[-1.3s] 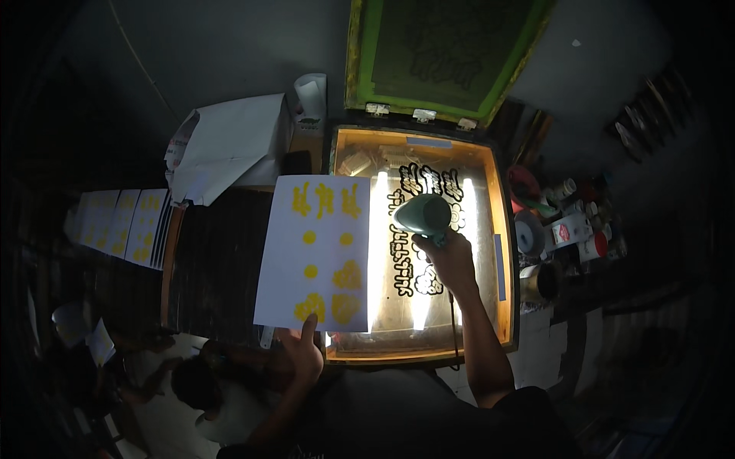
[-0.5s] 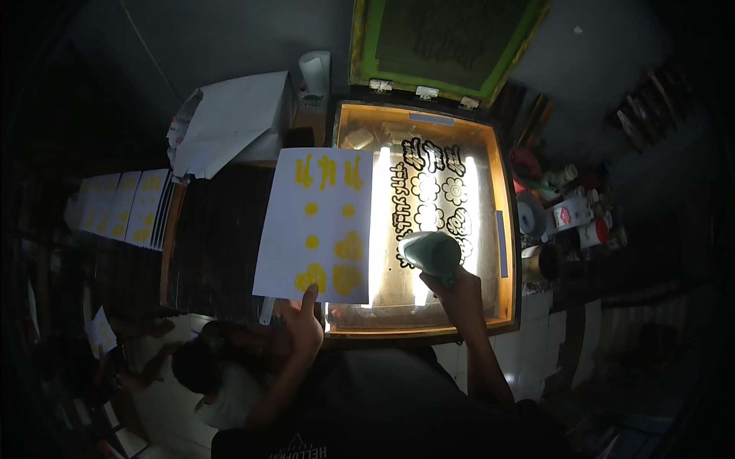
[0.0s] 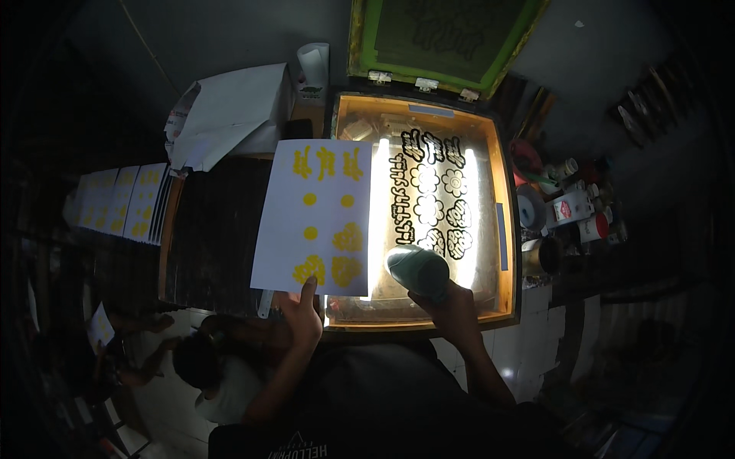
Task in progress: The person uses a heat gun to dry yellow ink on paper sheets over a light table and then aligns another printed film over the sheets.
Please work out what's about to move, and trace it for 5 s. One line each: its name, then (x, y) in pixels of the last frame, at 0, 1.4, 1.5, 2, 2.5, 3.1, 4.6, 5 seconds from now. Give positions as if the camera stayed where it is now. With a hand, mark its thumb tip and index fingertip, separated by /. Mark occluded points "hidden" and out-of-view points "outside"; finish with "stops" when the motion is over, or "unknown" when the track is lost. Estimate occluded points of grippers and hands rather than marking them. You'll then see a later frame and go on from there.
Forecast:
green hair dryer (heat gun): (419, 271) (433, 269) (432, 269) (432, 272) (441, 268) (439, 263) (434, 265) (431, 264)
left hand: (313, 280)/(291, 260) (321, 286)/(312, 250) (332, 290)/(341, 256) (340, 298)/(348, 261) (341, 282)/(356, 259) (345, 279)/(356, 260) (333, 285)/(348, 263) (339, 292)/(342, 264)
right hand: (413, 296)/(424, 284) (425, 294)/(432, 288) (424, 294)/(432, 288) (424, 295)/(432, 290) (432, 293)/(439, 286) (432, 287)/(439, 282) (426, 291)/(433, 285) (423, 292)/(429, 285)

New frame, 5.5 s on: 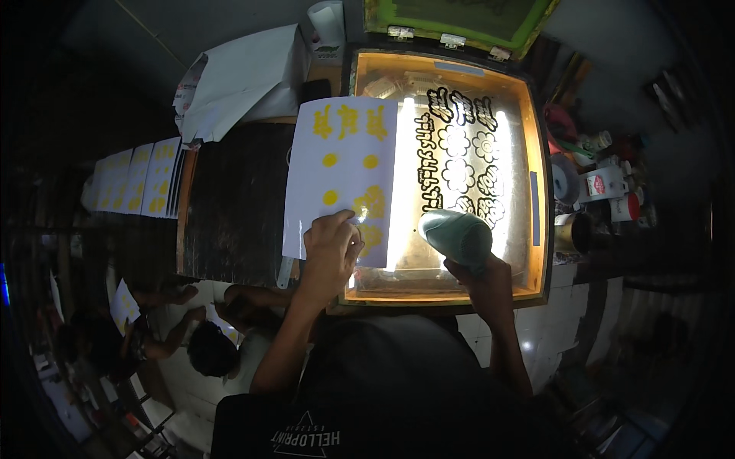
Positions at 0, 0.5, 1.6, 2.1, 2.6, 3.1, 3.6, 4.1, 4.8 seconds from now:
green hair dryer (heat gun): (457, 236) (452, 242) (532, 253) (528, 244) (513, 214) (445, 230) (449, 131) (436, 75) (522, 95)
left hand: (360, 245)/(355, 236) (356, 240)/(358, 224) (368, 242)/(368, 211) (374, 243)/(372, 210) (383, 240)/(381, 204) (394, 230)/(389, 194) (401, 205)/(399, 173) (400, 187)/(400, 156) (404, 183)/(400, 152)
right hand: (449, 264)/(455, 255) (444, 271)/(452, 256) (519, 271)/(521, 271) (517, 262)/(520, 264) (499, 236)/(505, 233) (445, 254)/(454, 239) (445, 159)/(453, 153) (432, 97)/(438, 91) (512, 110)/(517, 119)

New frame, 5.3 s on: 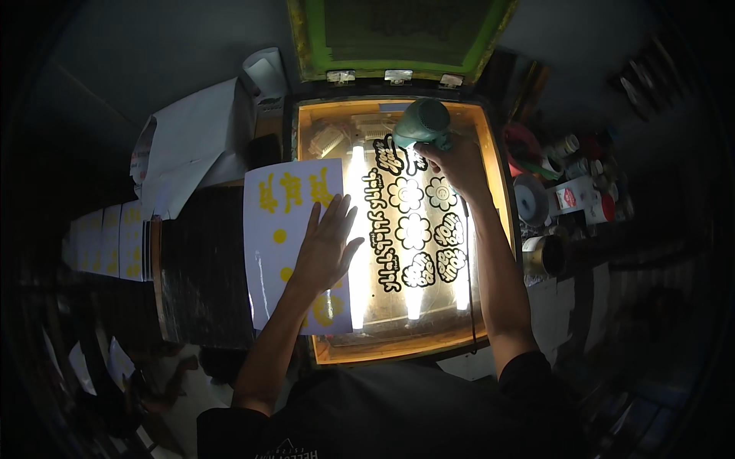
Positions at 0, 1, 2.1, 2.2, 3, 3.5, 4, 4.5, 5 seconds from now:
green hair dryer (heat gun): (423, 124) (482, 190) (487, 287) (480, 288) (410, 289) (398, 177) (388, 117) (477, 136) (477, 196)
right hand: (419, 149)/(427, 147) (473, 213)/(478, 219) (475, 312)/(481, 300) (471, 313)/(476, 302) (407, 316)/(418, 302) (391, 206)/(401, 201) (381, 145)/(391, 142) (466, 155)/(470, 167) (471, 219)/(476, 226)

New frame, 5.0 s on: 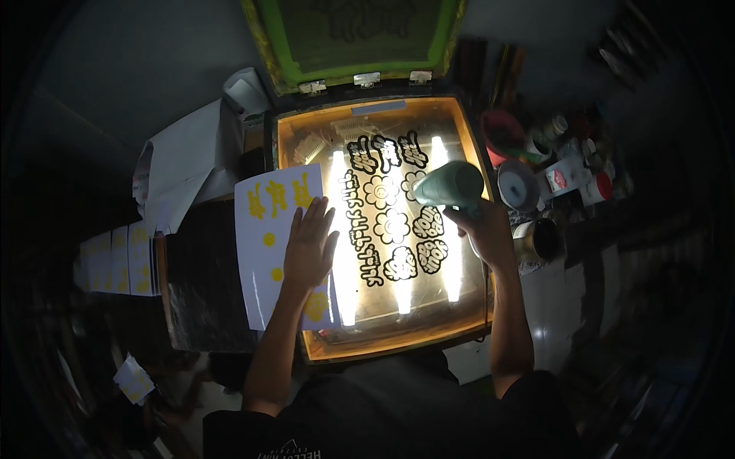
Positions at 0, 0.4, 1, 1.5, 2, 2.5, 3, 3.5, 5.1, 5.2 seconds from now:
green hair dryer (heat gun): (452, 186) (469, 240) (450, 272) (397, 262) (379, 213) (350, 133) (429, 116) (392, 167) (423, 259) (415, 257)
left hand: (335, 233)/(331, 210) (330, 231)/(327, 208) (332, 235)/(316, 209) (332, 238)/(320, 209) (341, 244)/(327, 215) (344, 240)/(332, 210) (343, 226)/(331, 196) (345, 232)/(334, 201) (377, 299)/(362, 264) (381, 303)/(365, 268)
right hand: (448, 210)/(456, 217) (469, 267)/(474, 259) (453, 302)/(458, 283) (404, 290)/(410, 273) (380, 242)/(390, 232) (346, 163)/(354, 154) (418, 137)/(428, 140) (392, 195)/(401, 188) (424, 292)/(430, 272) (416, 287)/(421, 269)

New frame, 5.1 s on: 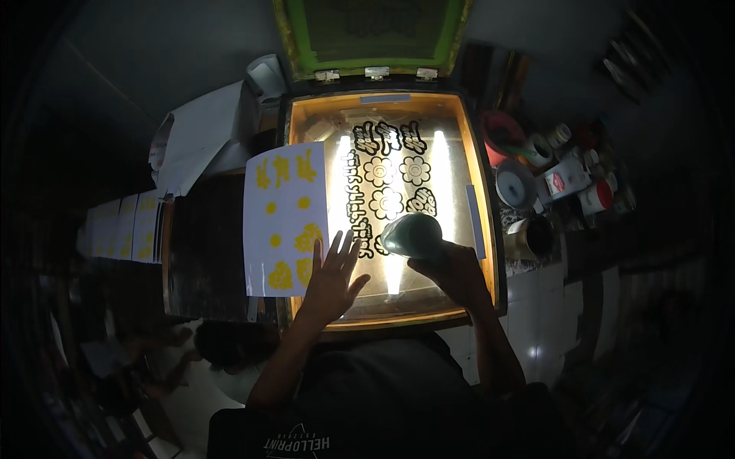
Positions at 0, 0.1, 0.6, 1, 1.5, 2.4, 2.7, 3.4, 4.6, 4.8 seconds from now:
green hair dryer (heat gun): (413, 236) (406, 233) (453, 211) (468, 227) (385, 169) (445, 125) (395, 191) (371, 186) (403, 106) (440, 108)
right hand: (412, 268)/(420, 251) (405, 261)/(411, 246) (445, 238)/(452, 234) (461, 251)/(469, 247) (382, 195)/(389, 184) (437, 145)/(443, 156) (395, 218)/(402, 207) (373, 214)/(381, 201) (397, 125)/(406, 129) (431, 127)/(438, 131)

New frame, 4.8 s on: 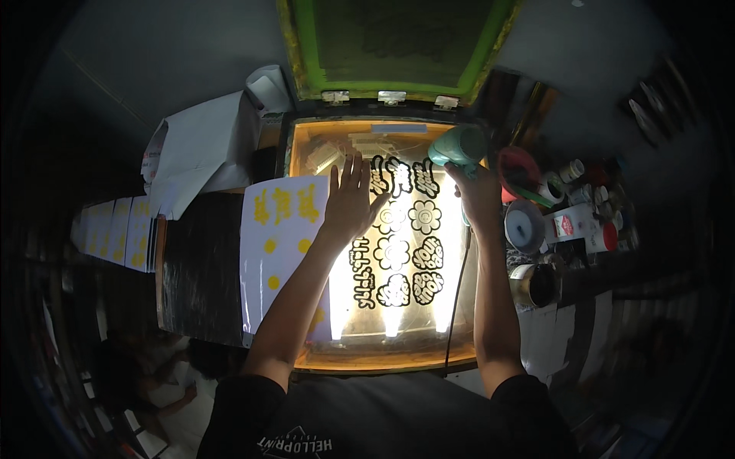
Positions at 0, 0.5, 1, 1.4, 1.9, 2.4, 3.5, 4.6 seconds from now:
green hair dryer (heat gun): (458, 147) (483, 155) (464, 153) (459, 164) (433, 189) (412, 185) (385, 180) (368, 143)
left hand: (388, 195)/(366, 161) (457, 210)/(446, 170) (444, 217)/(434, 179) (436, 239)/(429, 198) (397, 231)/(377, 190) (388, 228)/(363, 189) unknown
right hand: (447, 167)/(452, 171) (470, 176)/(473, 177) (453, 173)/(458, 184) (450, 185)/(455, 196) (424, 214)/(429, 213) (404, 212)/(410, 208) (377, 209)/(388, 205) (361, 169)/(369, 164)

